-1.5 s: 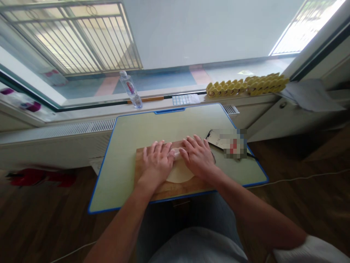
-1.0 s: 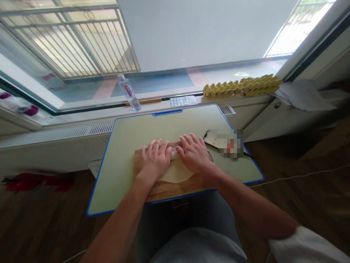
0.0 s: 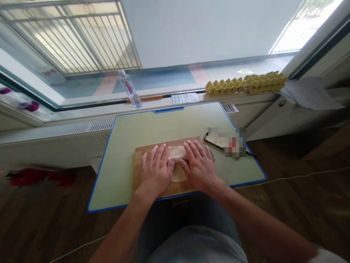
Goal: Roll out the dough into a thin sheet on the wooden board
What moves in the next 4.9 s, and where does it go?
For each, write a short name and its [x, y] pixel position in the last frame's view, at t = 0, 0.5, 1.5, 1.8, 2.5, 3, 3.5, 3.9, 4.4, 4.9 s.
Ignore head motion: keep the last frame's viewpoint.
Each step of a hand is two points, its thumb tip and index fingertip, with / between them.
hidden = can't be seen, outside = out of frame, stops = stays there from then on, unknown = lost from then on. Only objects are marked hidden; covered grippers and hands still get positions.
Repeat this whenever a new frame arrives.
wooden rolling pin: [177, 158] [174, 148] [170, 159] [169, 152] [171, 161] [169, 155] [171, 162] [171, 162] [173, 156] [177, 164]
left hand: [173, 159]/[171, 148] [170, 144]/[167, 137] [157, 153]/[154, 146] [156, 143]/[156, 137] [159, 161]/[158, 150] [158, 149]/[157, 142] [161, 164]/[159, 152] [163, 167]/[161, 154] [169, 153]/[167, 142] [172, 158]/[171, 146]
right hand: [180, 159]/[184, 144] [175, 145]/[179, 135] [182, 152]/[182, 145] [177, 139]/[179, 131] [181, 155]/[183, 142] [176, 143]/[180, 133] [180, 157]/[183, 143] [181, 160]/[185, 145] [177, 147]/[180, 135] [180, 153]/[182, 140]

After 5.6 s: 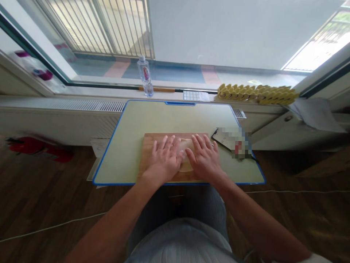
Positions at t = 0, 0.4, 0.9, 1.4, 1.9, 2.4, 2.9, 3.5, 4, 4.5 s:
wooden rolling pin: [184, 154] [183, 141] [184, 160] [184, 158] [184, 155] [183, 170] [175, 164] [185, 150] stops
sheet of pale dough: [185, 156] [185, 156] [185, 156] [185, 156] [185, 156] [185, 156] [185, 156] [185, 156] [184, 158] [167, 153]
left hand: [182, 152]/[180, 139] [181, 141]/[178, 131] [185, 159]/[182, 145] [183, 158]/[181, 145] [181, 153]/[180, 142] [175, 177]/[175, 160] [166, 169]/[166, 154] [162, 161]/[160, 157] [167, 149]/[166, 146] [146, 142]/[147, 140]
right hand: [188, 148]/[192, 136] [186, 135]/[192, 125] [190, 155]/[194, 142] [189, 155]/[192, 141] [189, 149]/[191, 139] [189, 173]/[196, 155] [185, 162]/[188, 151] [197, 160]/[198, 153] stops

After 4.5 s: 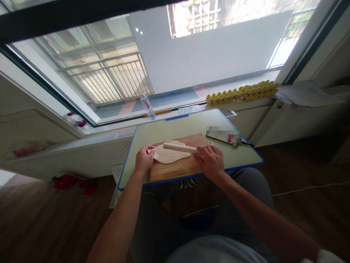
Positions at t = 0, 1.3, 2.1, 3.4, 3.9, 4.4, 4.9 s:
sheet of pale dough: [170, 153] [177, 155] stops
left hand: [154, 150]/[154, 149] [167, 155]/[167, 148] [177, 143]/[177, 139] [180, 146]/[178, 137] [179, 141]/[177, 139] [178, 140]/[177, 139] [182, 144]/[179, 139]
right hand: [194, 153]/[196, 148] [193, 146]/[193, 142] [193, 138]/[192, 135] [190, 139]/[189, 132] [189, 138]/[190, 133] stops

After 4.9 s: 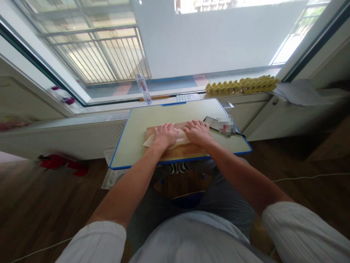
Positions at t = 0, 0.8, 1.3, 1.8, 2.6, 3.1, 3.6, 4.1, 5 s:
wooden rolling pin: [181, 134] [179, 126] [180, 132] [180, 130] [181, 132] [179, 126] [181, 131] [179, 125] [179, 130]
left hand: [177, 130]/[174, 125] [174, 122]/[172, 121] [178, 130]/[173, 126] [177, 125]/[174, 125] [177, 127]/[175, 126] [174, 116]/[172, 121] [176, 127]/[174, 128] [173, 116]/[171, 120] [173, 124]/[171, 127]
right hand: [184, 127]/[187, 123] [183, 122]/[185, 121] [184, 124]/[187, 123] [181, 125]/[182, 123] [183, 124]/[186, 124] [182, 116]/[187, 117] [184, 124]/[187, 125] [182, 117]/[186, 117] [184, 123]/[186, 124]

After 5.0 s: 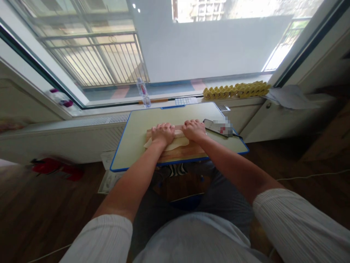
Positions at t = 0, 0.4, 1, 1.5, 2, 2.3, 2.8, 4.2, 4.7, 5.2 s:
left hand: [173, 127]/[171, 129] [172, 120]/[170, 123] [173, 125]/[170, 126] [171, 122]/[170, 124] [171, 118]/[168, 122] [172, 121]/[170, 124] [170, 119]/[169, 123] [174, 121]/[172, 120] [172, 116]/[170, 117] [175, 128]/[170, 124]
right hand: [184, 126]/[186, 126] [182, 121]/[185, 122] [183, 123]/[185, 125] [182, 121]/[185, 122] [181, 118]/[185, 119] [182, 120]/[184, 123] [181, 119]/[185, 121] [179, 120]/[182, 120] [179, 116]/[182, 116] [180, 127]/[182, 127]

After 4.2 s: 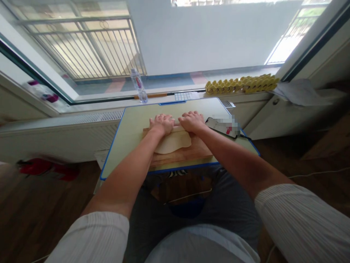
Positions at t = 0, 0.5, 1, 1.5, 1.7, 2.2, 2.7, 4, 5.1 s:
wooden rolling pin: [177, 124] [175, 126] [179, 131] [177, 127] [177, 127] [181, 144] [179, 129] stops
left hand: [174, 119]/[172, 118] [171, 113]/[169, 115] [176, 128]/[170, 122] [175, 121]/[171, 119] [174, 122]/[171, 118] [177, 144]/[175, 136] [175, 125]/[173, 123] [173, 122]/[168, 116] [174, 122]/[170, 120]
right hand: [180, 118]/[183, 118] [179, 114]/[183, 113] [181, 127]/[184, 126] [181, 120]/[182, 121] [180, 120]/[183, 118] [186, 142]/[190, 131] [182, 123]/[187, 117] [181, 128]/[183, 120] [177, 125]/[183, 120]

